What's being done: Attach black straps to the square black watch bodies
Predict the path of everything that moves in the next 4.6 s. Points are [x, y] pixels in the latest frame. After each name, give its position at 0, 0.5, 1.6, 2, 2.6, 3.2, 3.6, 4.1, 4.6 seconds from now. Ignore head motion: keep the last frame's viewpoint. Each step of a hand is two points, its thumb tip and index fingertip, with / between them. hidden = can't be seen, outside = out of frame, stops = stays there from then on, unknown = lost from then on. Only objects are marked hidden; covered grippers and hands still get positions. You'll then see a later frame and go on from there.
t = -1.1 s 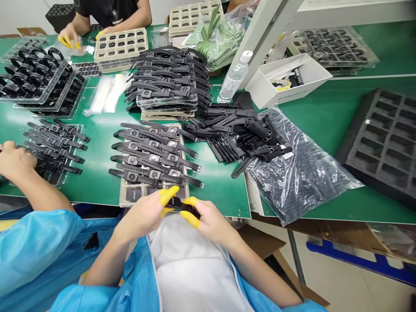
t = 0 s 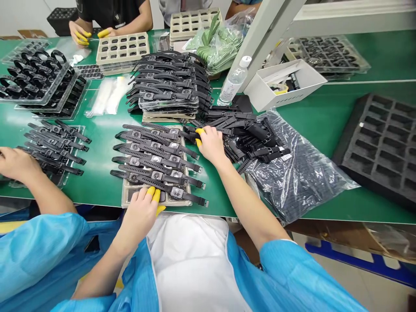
square black watch: hidden hidden [183, 205] [177, 202] [184, 205] [181, 207] [181, 207] [148, 202] [177, 208]
pair of black straps: [192, 136] [200, 149] [188, 215] [192, 204] [193, 215] [190, 217] [188, 214] [168, 214] [178, 221]
left hand: [159, 205]/[156, 202] [158, 201]/[155, 202] [176, 208]/[191, 196] [175, 206]/[185, 194] [180, 210]/[190, 195] [176, 213]/[188, 201] [176, 214]/[188, 200] [154, 209]/[155, 199] [172, 211]/[186, 196]
right hand: [199, 140]/[197, 133] [206, 153]/[207, 153] [186, 214]/[184, 220] [193, 203]/[191, 212] [190, 206]/[189, 215] [186, 208]/[186, 219] [187, 208]/[184, 218] [178, 223]/[178, 229] [179, 216]/[177, 219]

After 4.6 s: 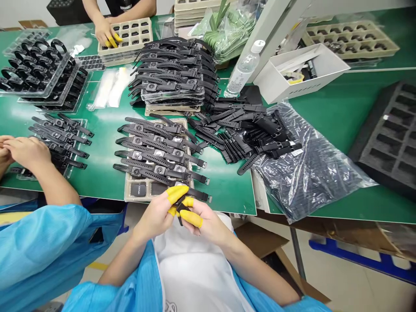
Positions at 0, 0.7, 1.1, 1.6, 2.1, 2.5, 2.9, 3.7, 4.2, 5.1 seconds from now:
square black watch: [179, 202] [183, 204] [184, 205] [172, 202] [158, 189] stops
square black watch: [138, 189] [138, 189] [138, 189] [138, 189] hidden hidden hidden [174, 198] [177, 198] [129, 180]
pair of black straps: hidden hidden hidden hidden hidden [204, 131] [203, 126] [180, 207] [186, 203] [160, 198]
left hand: [174, 205]/[189, 190] [182, 212]/[194, 194] [183, 216]/[193, 198] [154, 201]/[167, 191] [139, 183]/[145, 184] [130, 198]/[132, 198] [135, 195]/[134, 196] [170, 201]/[184, 189] [173, 204]/[183, 186] [133, 185]/[130, 181]
right hand: [181, 211]/[180, 213] [188, 204]/[184, 208] [189, 206]/[186, 211] [185, 210]/[185, 210] [182, 196]/[182, 196] [206, 138]/[207, 132] [208, 130]/[206, 132] [178, 207]/[177, 211] [184, 199]/[184, 206] [178, 210]/[179, 215]

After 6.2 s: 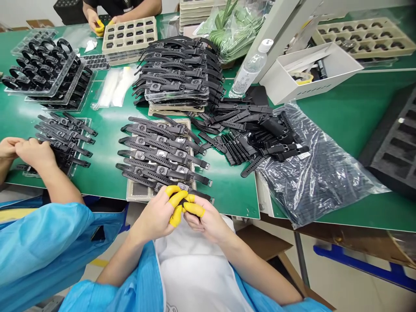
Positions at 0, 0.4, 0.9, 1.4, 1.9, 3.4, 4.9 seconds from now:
square black watch: [183, 187] [183, 187] [183, 187] [183, 187] [183, 187] [156, 198] [292, 236]
square black watch: [160, 188] [160, 188] [160, 188] [160, 188] [160, 188] [134, 194] [267, 206]
square black watch: [181, 202] [175, 202] [139, 189] [137, 188] [137, 188] [108, 188] [227, 173]
clear tray of black watches: [162, 156] [162, 156] [162, 156] [162, 156] [161, 158] [138, 159] [275, 173]
left hand: [179, 208]/[189, 192] [173, 208]/[182, 189] [114, 191]/[124, 187] [123, 191]/[119, 192] [126, 196]/[123, 189] unknown
right hand: [184, 203]/[184, 206] [180, 208]/[180, 207] [162, 200]/[165, 200] [177, 186]/[176, 185] [211, 150]/[206, 149] [206, 133]/[202, 135] unknown

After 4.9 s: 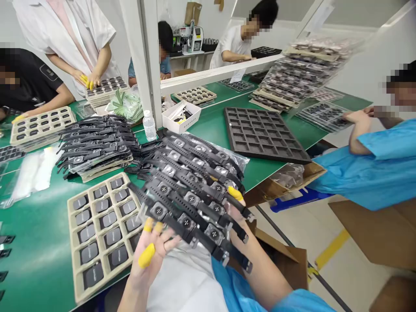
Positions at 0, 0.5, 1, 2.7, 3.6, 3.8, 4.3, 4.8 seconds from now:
clear tray of black watches: [194, 189] [241, 147] [232, 156] stops
square black watch: [117, 183] [117, 183] [117, 183] [120, 190] [128, 192] stops
pair of black straps: hidden hidden hidden [140, 190] [141, 199] stops
left hand: [149, 247]/[158, 222] [133, 283]/[138, 304] [110, 267]/[117, 274] [129, 191]/[127, 191] [130, 199]/[136, 184] [132, 200]/[137, 189] [131, 200]/[138, 189] [129, 199]/[136, 186]

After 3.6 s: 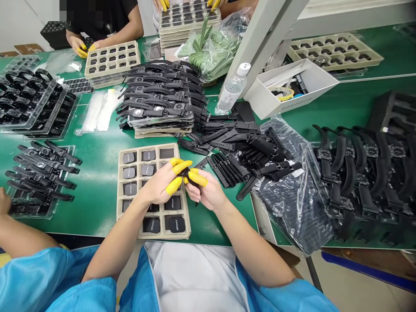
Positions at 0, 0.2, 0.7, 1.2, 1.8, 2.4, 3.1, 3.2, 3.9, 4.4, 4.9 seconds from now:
square black watch: [183, 172] [183, 174] [182, 174] [182, 172] [149, 151] [184, 172] [182, 174] [183, 173] [186, 174] [174, 161] [167, 151]
pair of black straps: [194, 185] [195, 185] [193, 186] [195, 183] [176, 174] [189, 186] hidden hidden hidden hidden hidden
left hand: [180, 178]/[193, 164] [180, 179]/[190, 168] [179, 178]/[190, 169] [179, 177]/[192, 166] [152, 154]/[152, 151] [178, 174]/[194, 163] [179, 179]/[190, 168] [179, 180]/[188, 168] [181, 179]/[190, 168] [162, 163]/[170, 154] [155, 146]/[159, 147]
right hand: [189, 172]/[190, 180] [187, 172]/[191, 181] [186, 172]/[189, 181] [190, 171]/[191, 178] [183, 178]/[185, 186] [187, 176]/[188, 178] [184, 175]/[189, 178] [184, 175]/[189, 178] [186, 175]/[192, 178] [189, 172]/[190, 173] [191, 174]/[192, 166]

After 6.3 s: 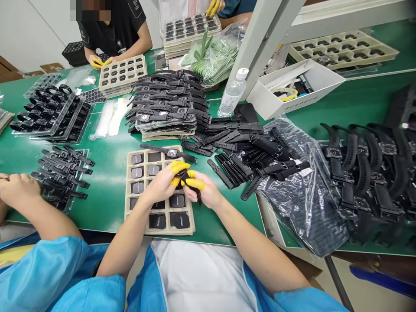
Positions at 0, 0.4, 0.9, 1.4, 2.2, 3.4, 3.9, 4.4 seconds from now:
square black watch: [181, 174] [183, 172] [175, 171] [170, 165] [184, 173] [156, 157] stops
pair of black straps: [194, 190] [195, 185] [195, 183] [185, 186] [189, 184] hidden hidden hidden
left hand: [177, 176]/[191, 165] [179, 177]/[189, 165] [182, 175]/[183, 167] [174, 165]/[173, 154] [178, 175]/[191, 163] [143, 160]/[149, 162] [141, 151]/[142, 150] [136, 162]/[136, 162]
right hand: [186, 178]/[185, 183] [188, 174]/[191, 180] [188, 172]/[188, 177] [186, 174]/[190, 177] [187, 176]/[188, 179] [208, 156]/[207, 149] [211, 154]/[212, 150] [214, 153]/[213, 151]

